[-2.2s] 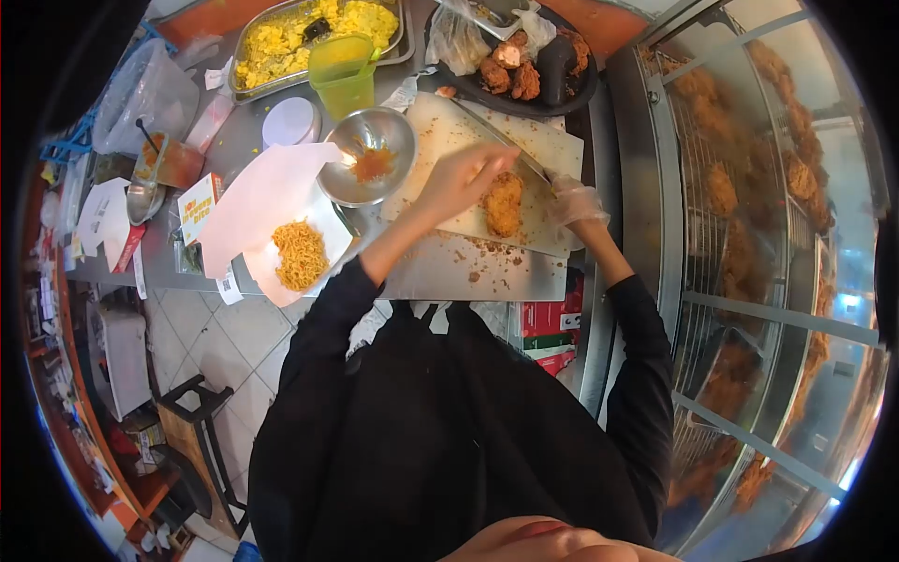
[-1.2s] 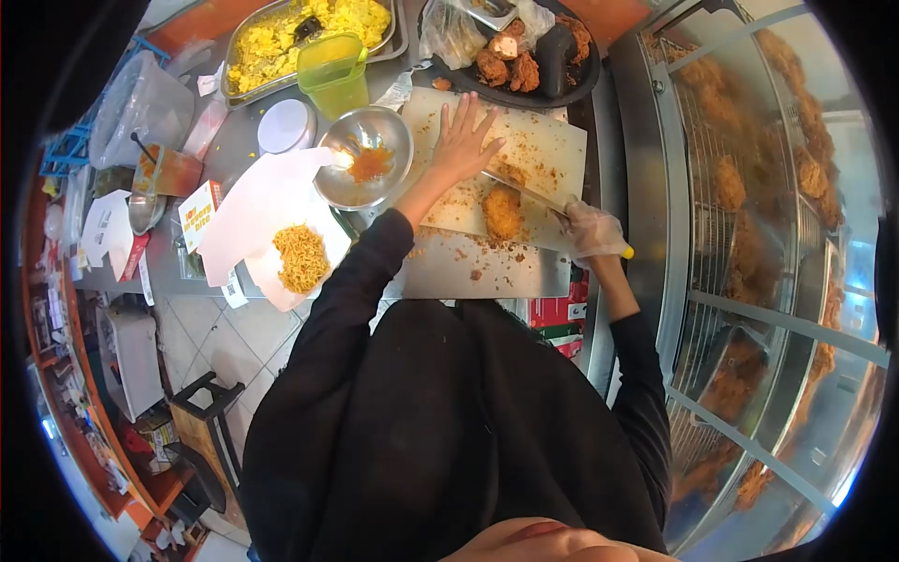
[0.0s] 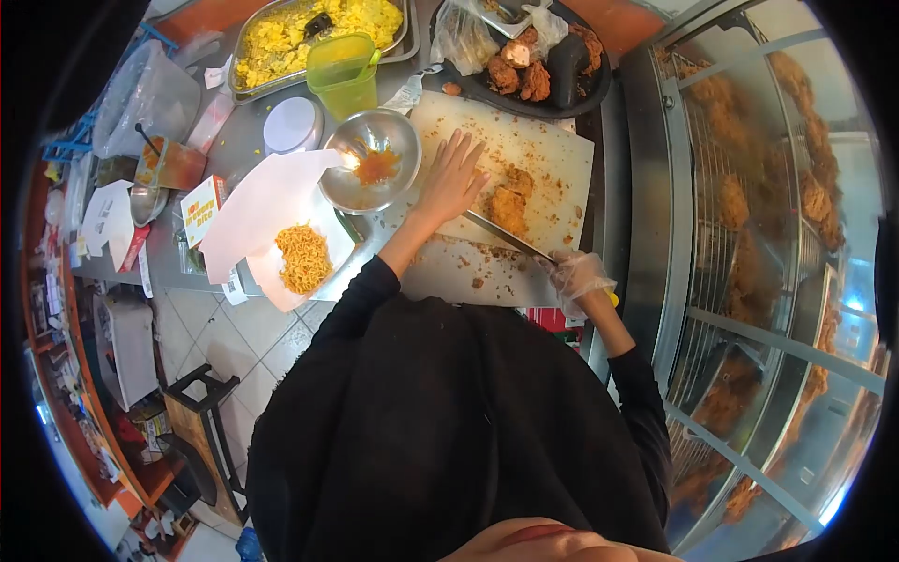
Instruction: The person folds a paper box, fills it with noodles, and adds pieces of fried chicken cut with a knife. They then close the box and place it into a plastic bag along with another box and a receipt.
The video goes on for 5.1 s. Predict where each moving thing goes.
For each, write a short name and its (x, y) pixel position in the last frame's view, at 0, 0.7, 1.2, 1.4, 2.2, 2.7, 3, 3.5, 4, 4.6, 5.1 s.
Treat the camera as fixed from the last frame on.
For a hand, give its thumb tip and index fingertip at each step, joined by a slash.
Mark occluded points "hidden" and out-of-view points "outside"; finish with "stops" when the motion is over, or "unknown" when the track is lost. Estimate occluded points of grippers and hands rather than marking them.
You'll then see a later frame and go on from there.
yellow-handled knife: (523, 246) (536, 219) (549, 234) (544, 230) (553, 246) (542, 245) (546, 244) (518, 158) stops
fried chicken fillet: (508, 205) (508, 205) (508, 205) (508, 205) (508, 205) (508, 205) (508, 205) (508, 205) (504, 208) (314, 245) (323, 240)
left hand: (486, 177)/(478, 145) (488, 162)/(474, 129) (481, 184)/(463, 157) (475, 186)/(455, 161) (487, 195)/(470, 162) (484, 197)/(470, 165) (485, 202)/(473, 172) (421, 262)/(416, 244) (353, 306)/(348, 290) (265, 280)/(249, 267) (258, 270)/(244, 258)
right hand: (543, 262)/(557, 268) (560, 235)/(565, 231) (570, 246)/(578, 243) (566, 241)/(570, 233) (570, 252)/(584, 250) (565, 254)/(572, 249) (571, 250)/(578, 245) (531, 223)/(541, 168) (497, 232)/(495, 192) (308, 268)/(282, 234) outside

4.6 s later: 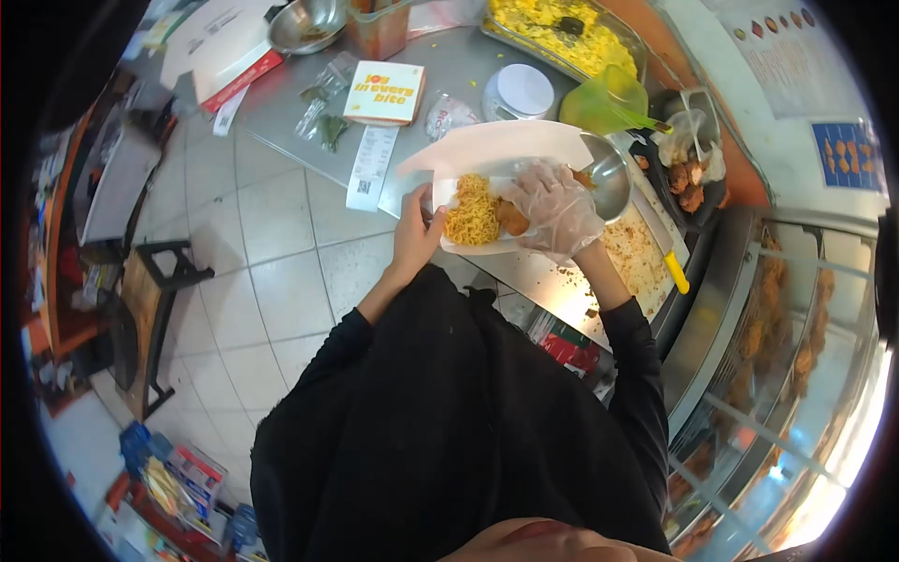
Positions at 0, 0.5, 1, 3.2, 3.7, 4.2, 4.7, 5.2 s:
fried chicken fillet: (520, 214) (525, 213) (525, 213) (521, 228) (241, 136) (165, 106) (136, 57) (126, 45)
paper box with noodles: (492, 208) (510, 217) (572, 403) (502, 212) (247, 131) (164, 111) (148, 51) (137, 45)
paper receipt: hidden hidden hidden (137, 243) (136, 191) (136, 99) (145, 51) (139, 71)
left hand: (444, 210)/(427, 185) (458, 199)/(449, 176) (635, 450)/(650, 452) (254, 133)/(289, 119) (163, 175)/(147, 165) (155, 80)/(155, 72) (174, 37)/(179, 31) (140, 53)/(144, 41)
right hand: (522, 234)/(517, 188) (709, 542)/(724, 524) unknown

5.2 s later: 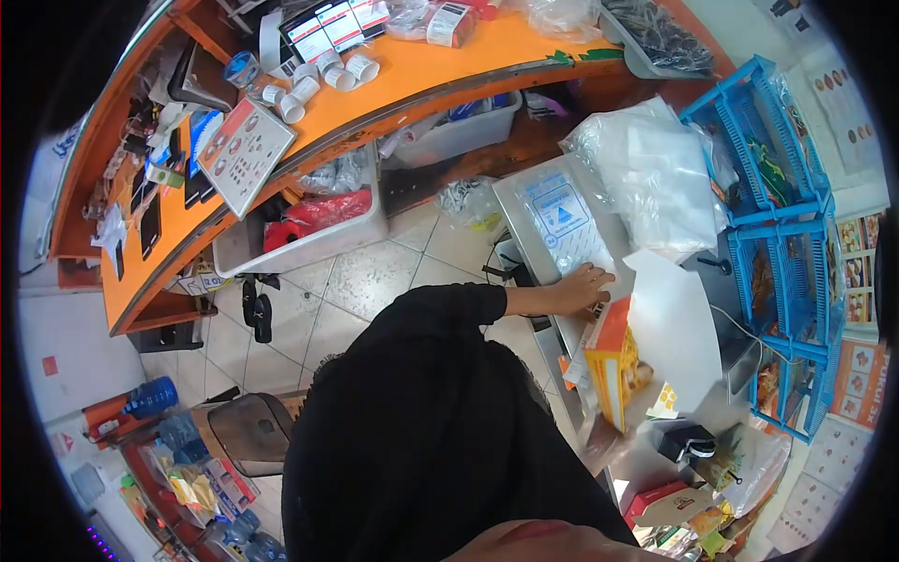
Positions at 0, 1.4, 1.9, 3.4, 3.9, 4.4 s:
fried chicken fillet: (639, 377) (633, 340) stops
paper box with noodles: (629, 360) (616, 315) (609, 308) (628, 321) stops
purple pen: (672, 426) (672, 426) (672, 426) (663, 425) (600, 395) (595, 399)
left hand: (592, 311)/(611, 296) (596, 309)/(592, 287) (575, 309)/(569, 291) (580, 361)/(593, 341) (581, 362)/(595, 334) (578, 362)/(596, 331)
right hand: (639, 416)/(647, 386) outside (757, 530)/(757, 533) (664, 425)/(665, 431) (598, 367)/(597, 372) (601, 367)/(594, 376)

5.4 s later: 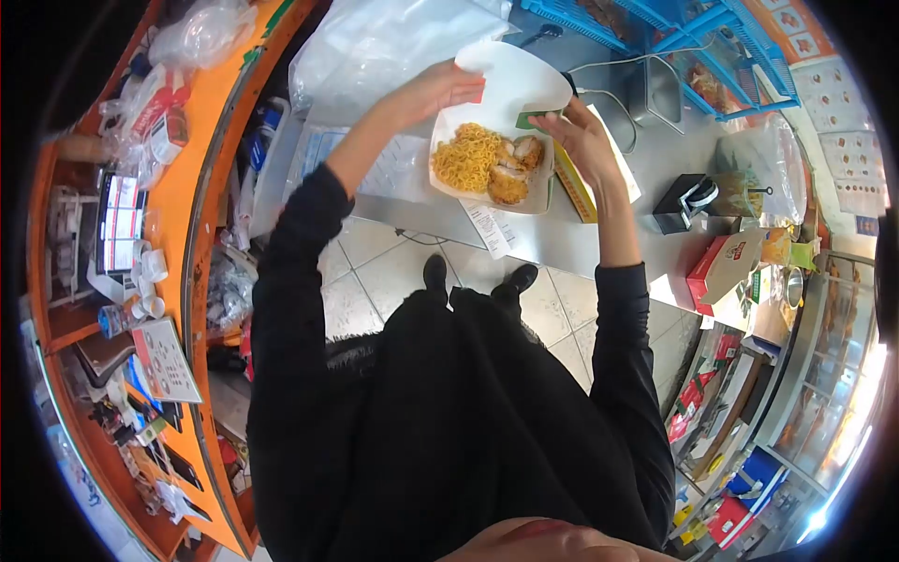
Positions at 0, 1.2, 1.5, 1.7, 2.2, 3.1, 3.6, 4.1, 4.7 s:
fried chicken fillet: (515, 169) (515, 169) (511, 185) (508, 197) hidden hidden hidden hidden hidden
paper box with noodles: (492, 159) (492, 158) (499, 170) stops
left hand: (474, 61)/(479, 73) (472, 86)/(489, 68) (440, 167)/(455, 137) (449, 159)/(455, 129) (445, 203)/(463, 175) (460, 216)/(475, 195) (461, 211)/(476, 197) (460, 207)/(476, 195) (464, 203)/(475, 192)
right hand: (553, 107)/(541, 97) (570, 112)/(575, 93) (553, 189)/(551, 159) (555, 184)/(557, 158) (543, 221)/(548, 193) (536, 226)/(537, 209) (536, 228)/(538, 218) (694, 210)/(682, 211) (667, 229)/(659, 234)

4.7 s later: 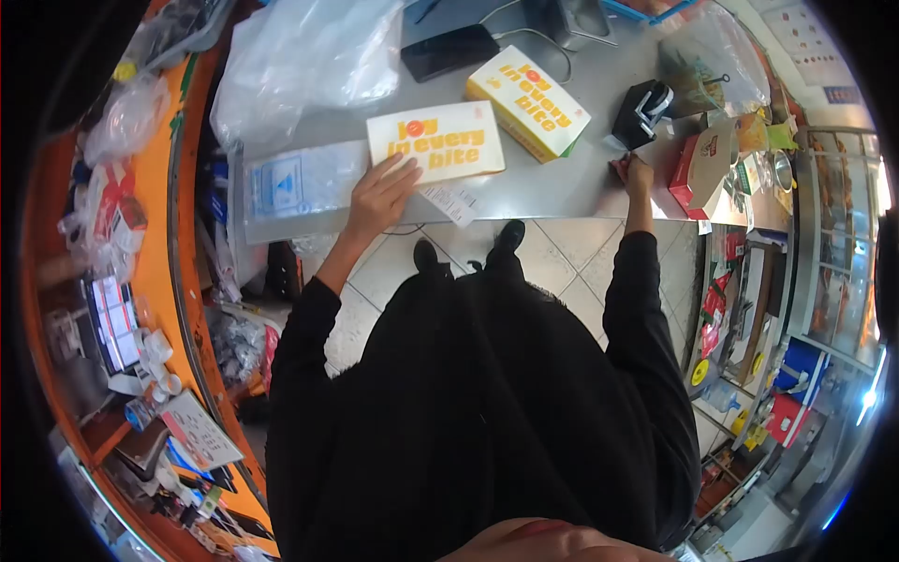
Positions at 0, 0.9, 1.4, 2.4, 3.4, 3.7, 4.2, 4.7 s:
clear plastic bag: hidden hidden hidden (300, 48) (243, 291) (306, 370) (434, 382) (444, 329)
left hand: (411, 185)/(417, 171) (411, 189)/(418, 172) (391, 191)/(392, 168) (293, 54)/(302, 44) (268, 311)/(265, 304) (319, 329)/(340, 297) (330, 337)/(412, 342) (423, 328)/(425, 318)
right hand: (633, 145)/(626, 152) (444, 182)/(447, 190) (461, 193)/(478, 184) (403, 176)/(414, 153) (320, 351)/(328, 311) (326, 387)/(337, 361) (527, 365)/(522, 347) (504, 361)/(535, 358)

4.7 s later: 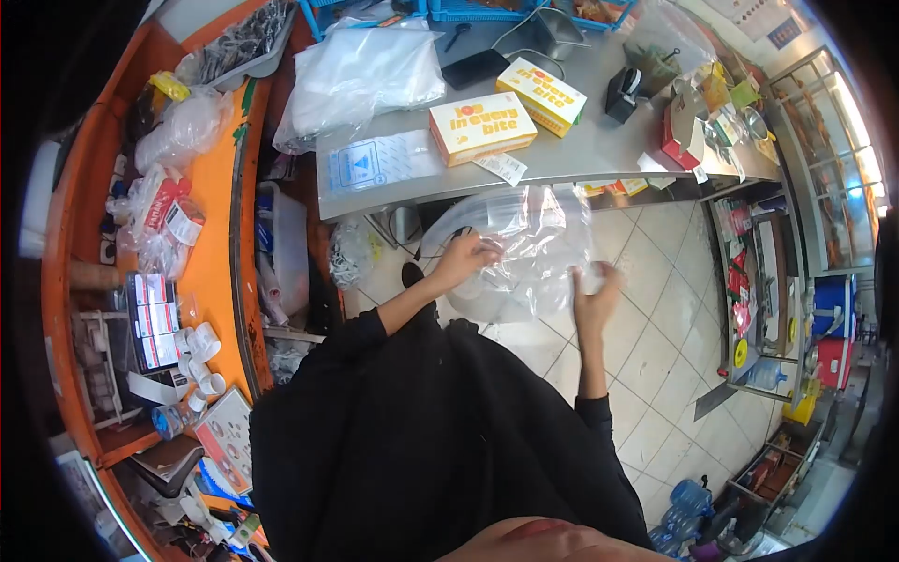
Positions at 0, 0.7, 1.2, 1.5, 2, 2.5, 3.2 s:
paper box with noodles: (482, 128) (482, 128) (482, 128) (482, 128) (472, 122) outside (422, 143)
clear plastic bag: (517, 253) (547, 164) (399, 124) (405, 142) (426, 160) (436, 85) (386, 111)
left hand: (499, 255)/(498, 250) (478, 171)/(487, 159) (355, 148)/(356, 135) (368, 125)/(378, 119) (417, 216)/(412, 203) (352, 132)/(359, 111) (368, 135)/(321, 90)
right hand: (573, 270)/(598, 265) (602, 192)/(588, 197) (486, 94)/(500, 77) (394, 156)/(386, 139) (493, 144)/(452, 103) outside (436, 163)/(398, 123)

